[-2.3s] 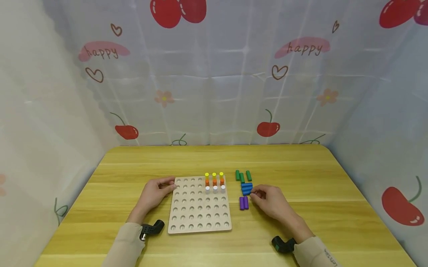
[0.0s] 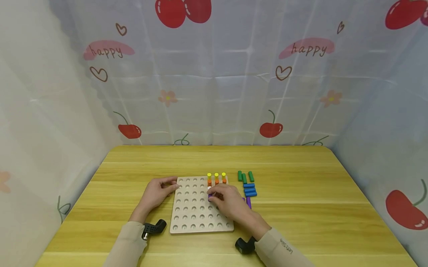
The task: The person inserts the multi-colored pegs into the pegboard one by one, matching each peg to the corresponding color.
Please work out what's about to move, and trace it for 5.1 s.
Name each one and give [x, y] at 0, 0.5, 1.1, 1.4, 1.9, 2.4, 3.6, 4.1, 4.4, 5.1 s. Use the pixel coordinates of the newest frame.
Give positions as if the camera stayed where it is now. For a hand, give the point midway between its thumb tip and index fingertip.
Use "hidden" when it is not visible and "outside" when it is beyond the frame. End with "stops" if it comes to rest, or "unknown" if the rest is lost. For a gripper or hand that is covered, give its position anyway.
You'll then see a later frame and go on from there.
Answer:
purple peg: [249, 202] [249, 204] [248, 206] [248, 207] [251, 202] [252, 200] [219, 194] stops
right hand: [210, 197] [223, 196] [241, 196] [246, 197] [251, 203] [251, 200] [220, 193] [218, 196] [218, 197] [233, 194]

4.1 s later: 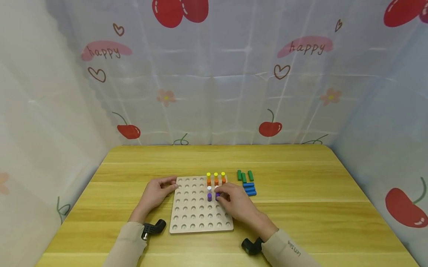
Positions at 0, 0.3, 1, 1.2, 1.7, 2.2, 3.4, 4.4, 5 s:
purple peg: [242, 205] [242, 205] [242, 205] [242, 205] [239, 200] [242, 201] [229, 194] stops
right hand: [217, 196] [217, 196] [233, 194] [233, 196] [235, 201] [237, 204] [228, 193] [228, 195] [247, 188]

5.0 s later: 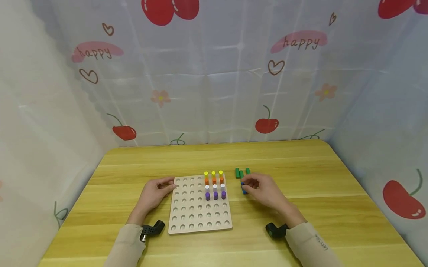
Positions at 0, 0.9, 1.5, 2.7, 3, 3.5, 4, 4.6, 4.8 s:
blue peg: [245, 192] [245, 192] [248, 193] [246, 191] [240, 193] [224, 201] [215, 202] [208, 203] [208, 203]
right hand: [244, 186] [253, 191] [253, 193] [248, 190] [240, 191] [226, 199] [217, 201] [209, 202] [209, 203]

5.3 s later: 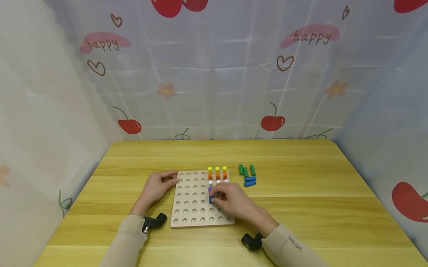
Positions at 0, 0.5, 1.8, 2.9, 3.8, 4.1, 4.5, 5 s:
blue peg: [250, 183] [250, 183] [249, 185] [252, 187] [249, 185] [246, 186] [243, 188] [238, 190]
right hand: [212, 200] [214, 199] [248, 186] [253, 187] [250, 188] [247, 188] [243, 189] [239, 191]

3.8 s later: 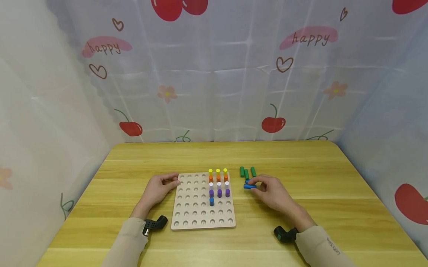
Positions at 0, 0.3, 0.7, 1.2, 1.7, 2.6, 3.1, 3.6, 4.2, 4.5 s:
blue peg: [250, 186] [247, 187] [244, 189] [239, 191] [230, 197] [221, 199] stops
right hand: [251, 188] [248, 188] [244, 190] [240, 192] [230, 196] [221, 198] [221, 198] [221, 200] [221, 201] [223, 198]

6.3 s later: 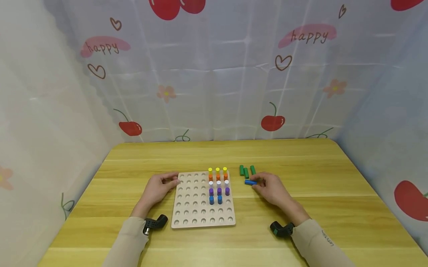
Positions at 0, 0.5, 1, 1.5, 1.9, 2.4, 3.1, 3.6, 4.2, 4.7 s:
blue peg: [251, 182] [251, 181] [248, 182] [244, 184] [237, 190] [230, 196] [229, 198] stops
right hand: [254, 183] [254, 181] [250, 179] [248, 182] [239, 187] [232, 193] [228, 198] [228, 199] [240, 181] [254, 167]

